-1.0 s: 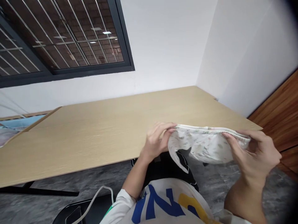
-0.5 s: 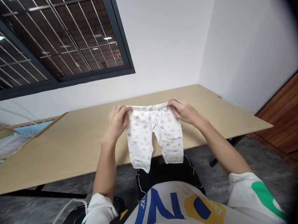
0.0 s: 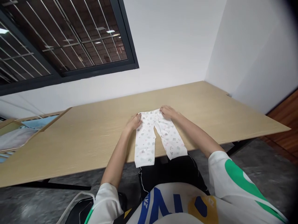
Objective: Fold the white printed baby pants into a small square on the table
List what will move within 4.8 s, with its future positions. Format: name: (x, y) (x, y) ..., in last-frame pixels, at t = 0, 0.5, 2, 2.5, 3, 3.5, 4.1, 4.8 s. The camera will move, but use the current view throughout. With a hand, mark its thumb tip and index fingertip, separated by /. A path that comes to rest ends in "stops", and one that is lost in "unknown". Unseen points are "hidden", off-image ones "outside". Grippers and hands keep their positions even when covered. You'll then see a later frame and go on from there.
white printed baby pants: (156, 129) (156, 129) (144, 135) (141, 136) (141, 134) (141, 134) (141, 134) (145, 139)
left hand: (141, 121)/(141, 115) (146, 120)/(145, 114) (142, 154)/(144, 163) (141, 156)/(140, 159) (150, 160)/(152, 157) (151, 159)/(153, 151) (150, 160)/(151, 152) (139, 167)/(144, 162)
right hand: (163, 112)/(161, 113) (163, 113)/(160, 112) (144, 111)/(143, 107) (133, 118)/(133, 115) (133, 162)/(124, 160) (140, 134)/(136, 128) (141, 119)/(139, 114) (151, 164)/(149, 163)

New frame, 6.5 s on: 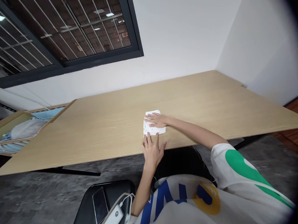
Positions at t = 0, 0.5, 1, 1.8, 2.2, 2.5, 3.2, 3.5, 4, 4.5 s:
white printed baby pants: (154, 124) (153, 123) (156, 127) (157, 127) (157, 127) (157, 127) (159, 127) (160, 126) (157, 124) (160, 126)
left hand: (164, 142)/(158, 133) (150, 136)/(151, 134) (153, 141)/(154, 141) (150, 130)/(147, 123) (157, 131)/(155, 122) (155, 132)/(151, 123) (155, 131)/(150, 122) (163, 134)/(155, 123) (150, 129)/(151, 125) (158, 133)/(152, 129)
right hand: (149, 126)/(144, 120) (153, 123)/(151, 119) (166, 137)/(162, 137) (163, 120)/(160, 116) (157, 130)/(153, 122) (160, 131)/(158, 120) (166, 130)/(160, 120) (166, 134)/(160, 123) (164, 124)/(160, 121) (159, 114)/(158, 109)

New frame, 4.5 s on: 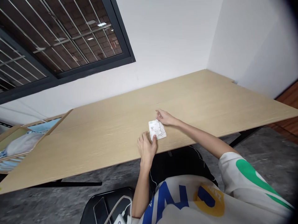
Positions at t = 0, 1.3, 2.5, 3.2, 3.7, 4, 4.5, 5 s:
white printed baby pants: (157, 129) (157, 129) (252, 165) (247, 143) (205, 138) (169, 124) (161, 127) (157, 124)
left hand: (155, 136)/(149, 132) (152, 138)/(151, 135) (239, 175)/(233, 154) (246, 149)/(246, 141) (172, 113)/(174, 112) (133, 103)/(133, 101) (137, 110)/(140, 108) (146, 112)/(144, 110)
right hand: (155, 118)/(154, 112) (160, 115)/(157, 110) (253, 141)/(260, 149) (243, 149)/(248, 131) (242, 122)/(242, 112) (199, 95)/(190, 93) (168, 102)/(166, 103) (163, 105)/(162, 104)

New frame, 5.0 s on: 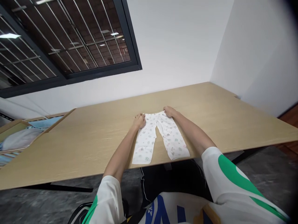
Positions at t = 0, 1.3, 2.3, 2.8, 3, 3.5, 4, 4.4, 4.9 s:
white printed baby pants: (157, 132) (156, 129) (145, 138) (143, 137) (143, 137) (144, 136) (144, 136) (144, 136) (149, 150)
left hand: (147, 119)/(145, 116) (181, 145)/(181, 150) (130, 157)/(131, 160) (152, 157)/(153, 155) (152, 158)/(154, 155) (153, 164)/(155, 157) (153, 162)/(154, 156) (148, 165)/(145, 157) (145, 179)/(149, 173)
right hand: (165, 113)/(164, 112) (164, 109)/(165, 105) (139, 116)/(138, 113) (138, 126)/(137, 126) (142, 123)/(141, 124) (139, 155)/(132, 150) (143, 122)/(141, 117) (144, 143)/(143, 141) (158, 173)/(154, 174)

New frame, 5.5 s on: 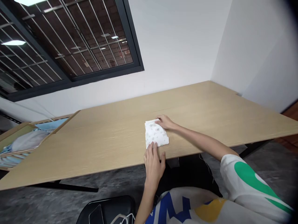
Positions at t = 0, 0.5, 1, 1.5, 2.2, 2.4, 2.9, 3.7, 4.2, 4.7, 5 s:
white printed baby pants: (156, 134) (156, 134) (156, 134) (156, 134) (158, 139) (161, 144) (161, 143) (162, 139) (162, 139) (161, 137) (158, 134)
left hand: (162, 153)/(157, 143) (167, 154)/(161, 147) (167, 154)/(162, 146) (167, 154)/(162, 143) (165, 162)/(160, 151) (157, 165)/(160, 156) (154, 151)/(154, 150) (164, 144)/(162, 134) (162, 146)/(159, 138) (155, 143)/(156, 137) (152, 139)/(148, 134)
right hand: (156, 122)/(156, 122) (148, 149)/(140, 143) (148, 146)/(143, 140) (149, 131)/(145, 125) (170, 161)/(163, 148) (175, 158)/(167, 155) (171, 143)/(169, 142) (164, 143)/(160, 134) (168, 147)/(164, 133) (170, 138)/(164, 135) (164, 128)/(162, 123)

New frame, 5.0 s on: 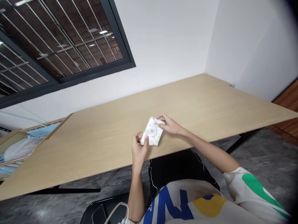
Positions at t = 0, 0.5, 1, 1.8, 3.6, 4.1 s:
white printed baby pants: (152, 132) (156, 133) (155, 131) (156, 132) (268, 161) (278, 159)
left hand: (147, 137)/(143, 132) (159, 142)/(153, 135) (164, 145)/(159, 139) (153, 137)/(151, 138) (277, 139)/(267, 129) (251, 131)/(244, 125)
right hand: (158, 125)/(157, 120) (154, 124)/(152, 119) (154, 138)/(149, 132) (160, 130)/(157, 125) unknown

